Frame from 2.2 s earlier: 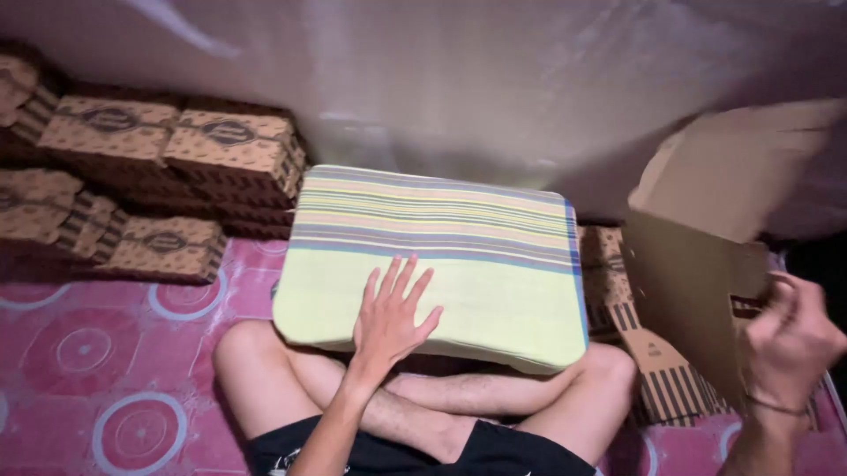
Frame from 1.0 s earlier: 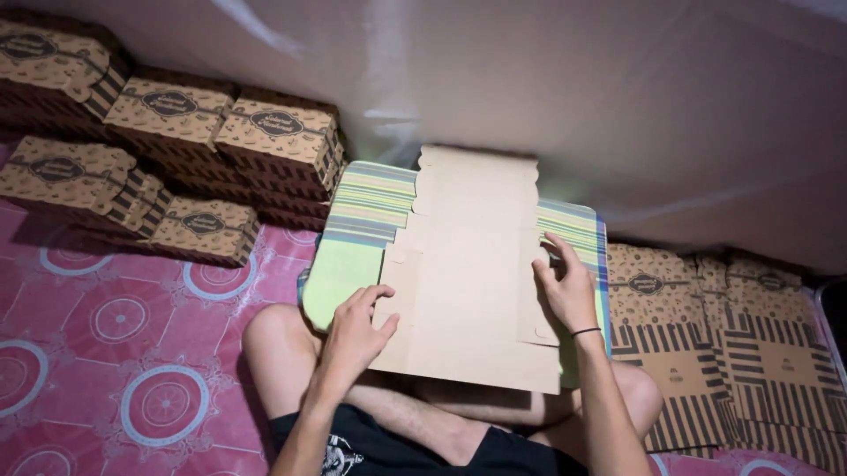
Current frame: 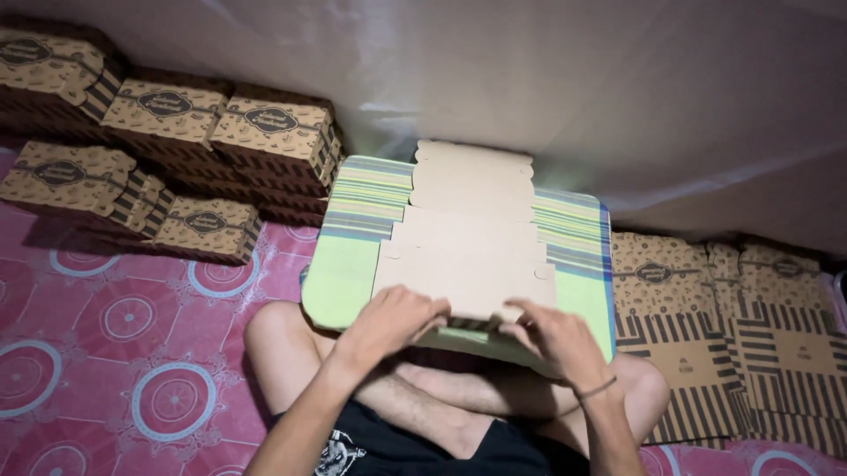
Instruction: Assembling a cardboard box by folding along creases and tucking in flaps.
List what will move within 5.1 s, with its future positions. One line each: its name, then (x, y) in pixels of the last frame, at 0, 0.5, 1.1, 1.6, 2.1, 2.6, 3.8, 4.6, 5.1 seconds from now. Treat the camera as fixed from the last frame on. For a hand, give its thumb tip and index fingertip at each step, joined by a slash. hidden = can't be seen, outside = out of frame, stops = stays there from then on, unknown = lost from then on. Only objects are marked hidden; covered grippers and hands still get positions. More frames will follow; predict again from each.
left hand: (438, 319)/(431, 310) (436, 310)/(462, 305) (464, 334)/(464, 300) (467, 312)/(465, 293) (463, 289)/(472, 292) (458, 295)/(475, 296) (431, 289)/(434, 294) (372, 291)/(379, 288) (455, 299)/(460, 289)
right hand: (506, 330)/(507, 301) (470, 324)/(467, 295) (470, 328)/(473, 291) (480, 311)/(475, 308) (491, 295)/(480, 296) (509, 308)/(507, 298) (532, 303)/(532, 304) (558, 316)/(558, 309) (550, 312)/(549, 314)

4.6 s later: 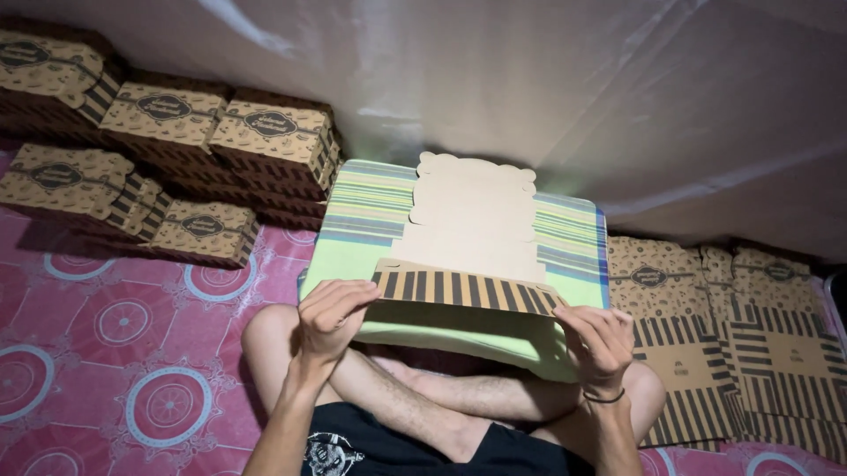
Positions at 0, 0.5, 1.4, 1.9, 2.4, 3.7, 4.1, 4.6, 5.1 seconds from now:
printed brown cardboard box blank: (471, 238) (469, 236) (459, 233) (473, 238) (465, 237) (471, 259) stops
left hand: (372, 295)/(379, 292) (454, 302)/(459, 293) (491, 297)/(495, 299) (418, 289)/(426, 294) (459, 298)/(462, 295) (466, 247)/(450, 243) (460, 245)/(459, 238) (476, 289)/(474, 249) (485, 320)/(476, 256)
right hand: (557, 318)/(557, 311) (549, 314)/(548, 317) (508, 311)/(502, 302) (533, 310)/(532, 306) (520, 309)/(513, 303) (507, 251)/(514, 250) (493, 249)/(499, 236) (472, 272)/(482, 236) (490, 268)/(483, 259)

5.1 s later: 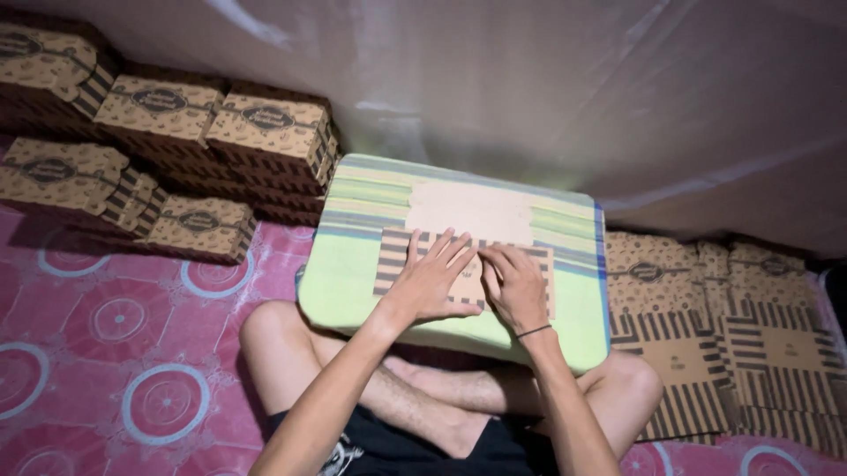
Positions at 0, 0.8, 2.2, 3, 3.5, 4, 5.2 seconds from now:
printed brown cardboard box blank: (467, 251) (454, 237) (466, 239) (481, 236) (471, 242) (468, 240) (477, 244)
left hand: (482, 313)/(474, 251) (481, 265)/(483, 275) (433, 256)/(433, 259) (401, 247)/(404, 253) (436, 262)/(439, 266) (461, 281)/(465, 275) (438, 264)/(440, 264)
right hand: (487, 263)/(480, 254) (503, 276)/(490, 275) (540, 276)/(525, 276) (562, 281)/(545, 279) (537, 281)/(524, 282) (516, 281)/(502, 282) (551, 280)/(537, 287)

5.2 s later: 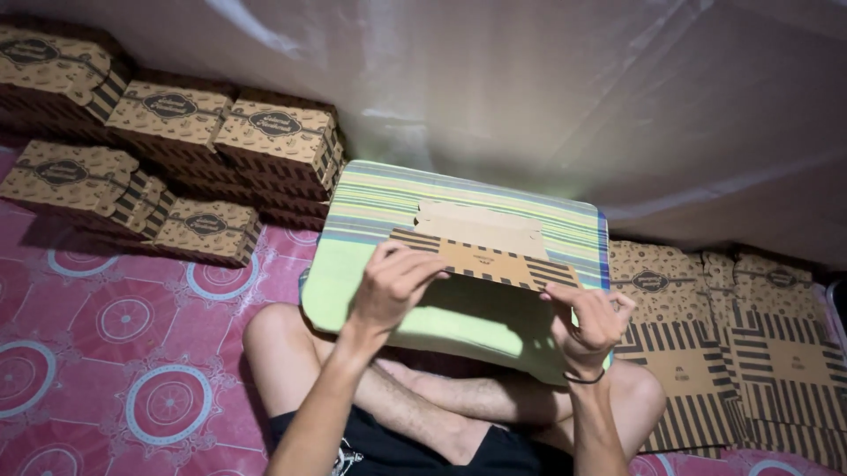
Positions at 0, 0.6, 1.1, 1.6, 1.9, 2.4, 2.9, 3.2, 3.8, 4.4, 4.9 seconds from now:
printed brown cardboard box blank: (483, 249) (486, 246) (489, 250) (472, 245) (483, 243) (481, 248) (477, 238) (483, 242) (460, 241) (474, 272) (470, 268)
left hand: (444, 268)/(446, 268) (429, 262)/(432, 270) (409, 263)/(412, 271) (462, 266)/(454, 271) (462, 271)/(469, 275) (490, 279)/(501, 290) (442, 262)/(450, 267) (444, 266)/(453, 266) (460, 279)/(475, 271) (431, 268)/(437, 282) (412, 244)/(422, 239)
right hand: (557, 285)/(544, 292) (559, 282)/(552, 291) (560, 282)/(551, 292) (541, 284)/(533, 289) (525, 282)/(517, 278) (522, 284)/(512, 283) (530, 277)/(525, 273) (541, 295)/(533, 274) (513, 286)/(502, 281) (553, 292)/(576, 254) (515, 323)/(501, 325)

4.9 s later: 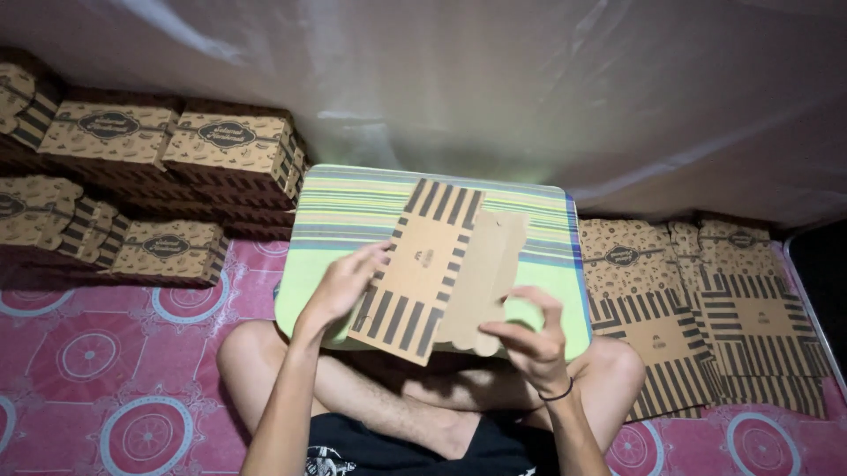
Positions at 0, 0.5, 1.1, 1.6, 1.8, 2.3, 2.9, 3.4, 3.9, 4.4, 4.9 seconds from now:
printed brown cardboard box blank: (443, 271) (445, 277) (435, 264) (428, 252) (423, 235) (430, 229) (424, 228) (431, 230) (436, 229) (499, 216) (431, 234)
left hand: (382, 253)/(393, 246) (416, 308)/(435, 256) (398, 219)/(407, 211) (412, 256)/(407, 199) (426, 266)/(427, 253) (417, 310)/(426, 295) (436, 292)/(445, 284) (400, 283)/(412, 290) (384, 284)/(393, 291) (448, 301)/(459, 296) (429, 288)/(441, 290)
right hand: (494, 321)/(479, 325) (491, 324)/(476, 316) (464, 326)/(454, 327) (457, 343)/(453, 336) (456, 324)/(454, 315) (462, 318)/(463, 308) (471, 298)/(464, 286) (475, 288)/(464, 290) (498, 288)/(486, 290) (578, 283)/(567, 267) (491, 298)/(477, 292)

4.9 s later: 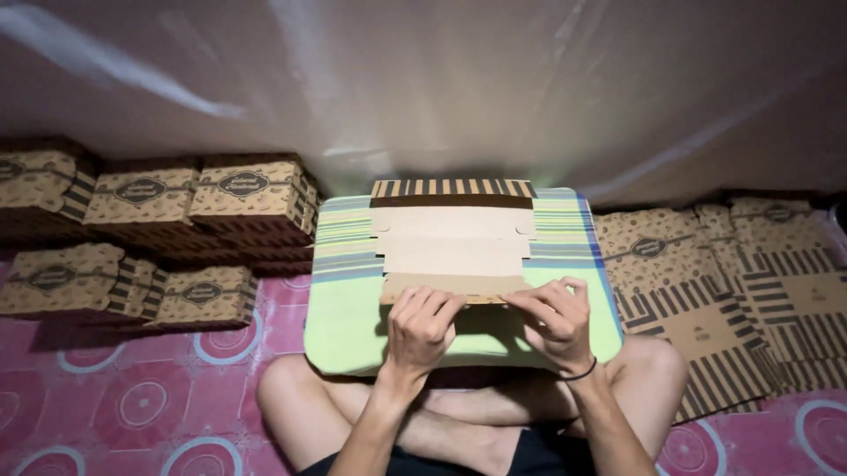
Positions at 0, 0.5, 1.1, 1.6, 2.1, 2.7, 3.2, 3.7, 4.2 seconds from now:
left hand: (453, 297)/(465, 299) (466, 301)/(479, 309) (419, 304)/(422, 312) (452, 316)/(451, 307) (464, 311)/(471, 314) (436, 297)/(432, 297) (417, 229)/(410, 226) (463, 266)/(460, 238) (475, 292)/(459, 239)
right hand: (517, 306)/(502, 300) (504, 305)/(491, 306) (525, 313)/(521, 314) (505, 314)/(502, 313) (494, 313)/(487, 309) (533, 296)/(527, 291) (503, 228)/(508, 219) (467, 259)/(470, 239) (467, 266)/(469, 236)

